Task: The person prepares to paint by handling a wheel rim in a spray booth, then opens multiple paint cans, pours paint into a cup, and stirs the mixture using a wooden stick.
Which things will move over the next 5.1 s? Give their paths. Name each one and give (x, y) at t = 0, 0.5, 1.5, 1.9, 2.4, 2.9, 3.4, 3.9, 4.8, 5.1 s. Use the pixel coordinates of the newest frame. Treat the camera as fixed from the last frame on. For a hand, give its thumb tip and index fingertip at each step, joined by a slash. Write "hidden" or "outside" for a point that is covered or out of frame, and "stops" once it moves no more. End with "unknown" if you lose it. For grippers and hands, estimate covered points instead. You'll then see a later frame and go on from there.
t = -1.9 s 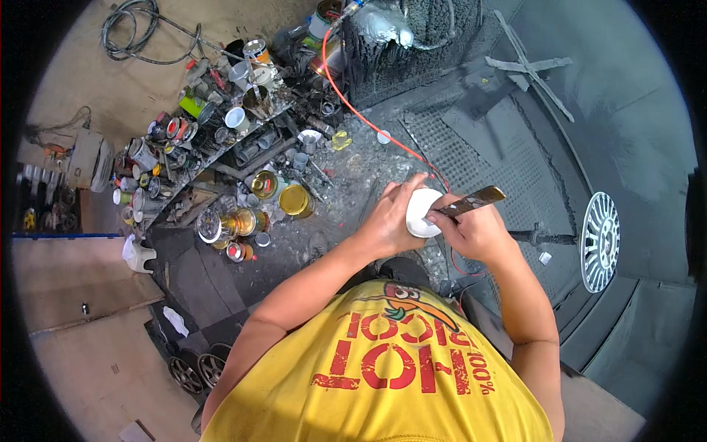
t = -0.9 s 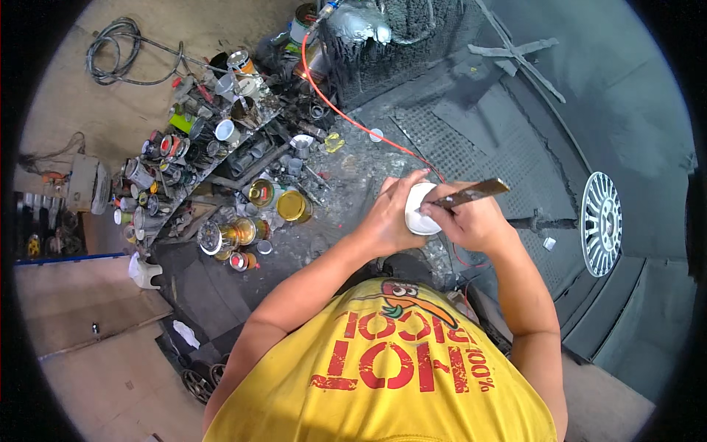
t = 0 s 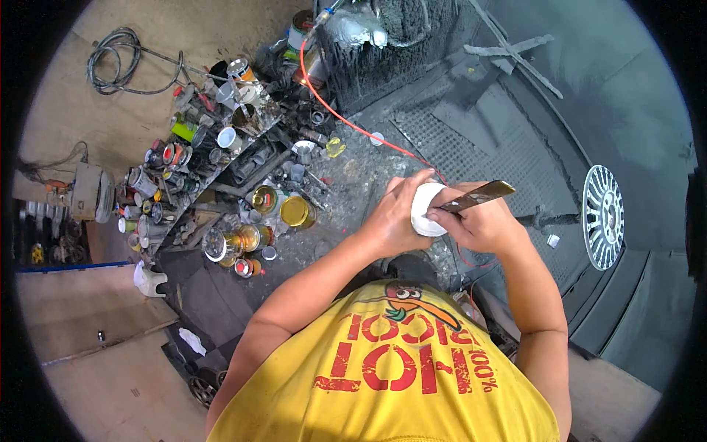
cup of white paint: (426, 210) (433, 217) (431, 200) (436, 189) (438, 187) (429, 197) (429, 203) (432, 207) (434, 215) (429, 214)
paint-stained stirring stick: (473, 198) (478, 196) (483, 160) (489, 142) (498, 134) (472, 163) (473, 170) (473, 160) (482, 155) (476, 165)
left hand: (428, 235)/(431, 171) (429, 242)/(434, 176) (430, 226)/(424, 157) (438, 216)/(424, 141) (439, 214)/(423, 139) (432, 223)/(415, 149) (431, 230)/(420, 154) (428, 233)/(419, 160) (429, 244)/(424, 172) (427, 245)/(419, 171)
right hand: (431, 216)/(437, 211) (442, 219)/(448, 212) (444, 190)/(448, 185) (445, 161)/(451, 160) (457, 166)/(464, 163) (436, 194)/(441, 187) (432, 197)/(437, 189) (431, 191)/(435, 184) (444, 190)/(447, 184) (441, 203)/(443, 196)

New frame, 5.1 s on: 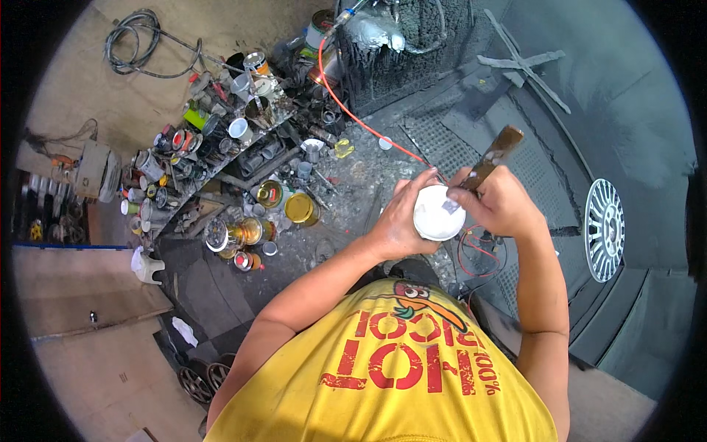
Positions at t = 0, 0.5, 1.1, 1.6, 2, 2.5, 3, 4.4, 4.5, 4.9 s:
cup of white paint: (439, 212) (438, 211) (437, 210) (435, 207) (432, 202) (431, 199) (431, 199) (419, 197) stops
paint-stained stirring stick: (487, 165) (482, 160) (485, 148) (484, 149) (481, 139) (473, 132) (474, 133) (511, 146) (498, 148) (476, 150)
left hand: (434, 243)/(431, 169) (433, 239)/(429, 167) (431, 238)/(430, 167) (430, 237)/(426, 163) (430, 231)/(420, 159) (428, 227)/(418, 156) (428, 228)/(417, 155) (421, 223)/(406, 155) stops
right hand: (452, 200)/(454, 194) (451, 196)/(456, 190) (449, 179)/(453, 172) (449, 178)/(451, 171) (447, 174)/(451, 169) (439, 166)/(448, 164) (437, 162)/(444, 161) (467, 161)/(468, 156) (456, 166)/(458, 162) (437, 177)/(441, 180)

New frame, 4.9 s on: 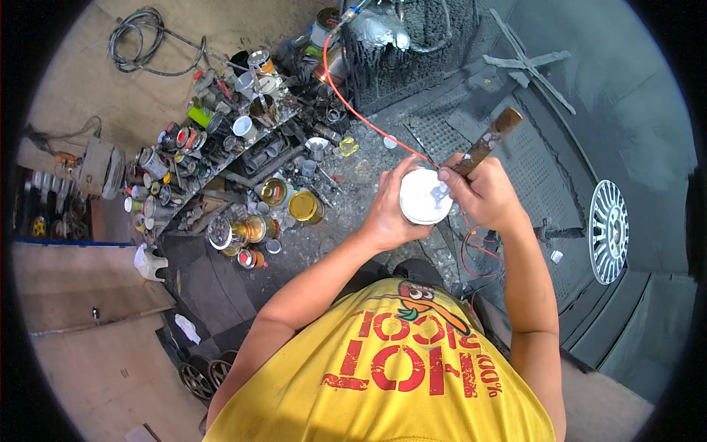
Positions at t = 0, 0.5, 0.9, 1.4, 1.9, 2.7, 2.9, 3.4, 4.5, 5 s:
cup of white paint: (425, 197) (424, 195) (422, 196) (420, 197) (419, 196) (413, 184) (407, 171) (353, 107) (291, 45) (294, 42)
paint-stained stirring stick: (482, 149) (483, 154) (481, 153) (476, 152) (481, 151) (487, 144) (453, 130) (371, 66) (299, 7) (303, 14)
left hand: (427, 225)/(411, 156) (425, 222)/(409, 154) (423, 222)/(408, 154) (421, 223)/(405, 155) (421, 222)/(404, 154) (416, 211)/(398, 147) (414, 197)/(391, 137) (365, 128)/(339, 86) (301, 53)/(276, 36) (304, 51)/(280, 32)
right hand: (442, 176)/(446, 179) (445, 180)/(449, 179) (448, 174)/(448, 173) (437, 181)/(439, 179) (446, 173)/(445, 168) (443, 161)/(444, 160) (430, 156)/(434, 154) (352, 85)/(361, 85) (284, 17)/(287, 18) (294, 21)/(298, 21)

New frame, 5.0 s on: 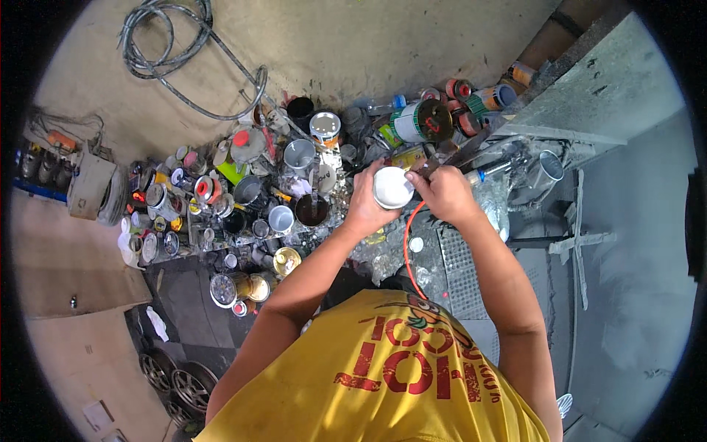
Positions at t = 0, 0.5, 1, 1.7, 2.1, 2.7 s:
paint-stained stirring stick: (429, 168) (446, 159) (440, 155) (437, 164) (441, 164) (432, 162)

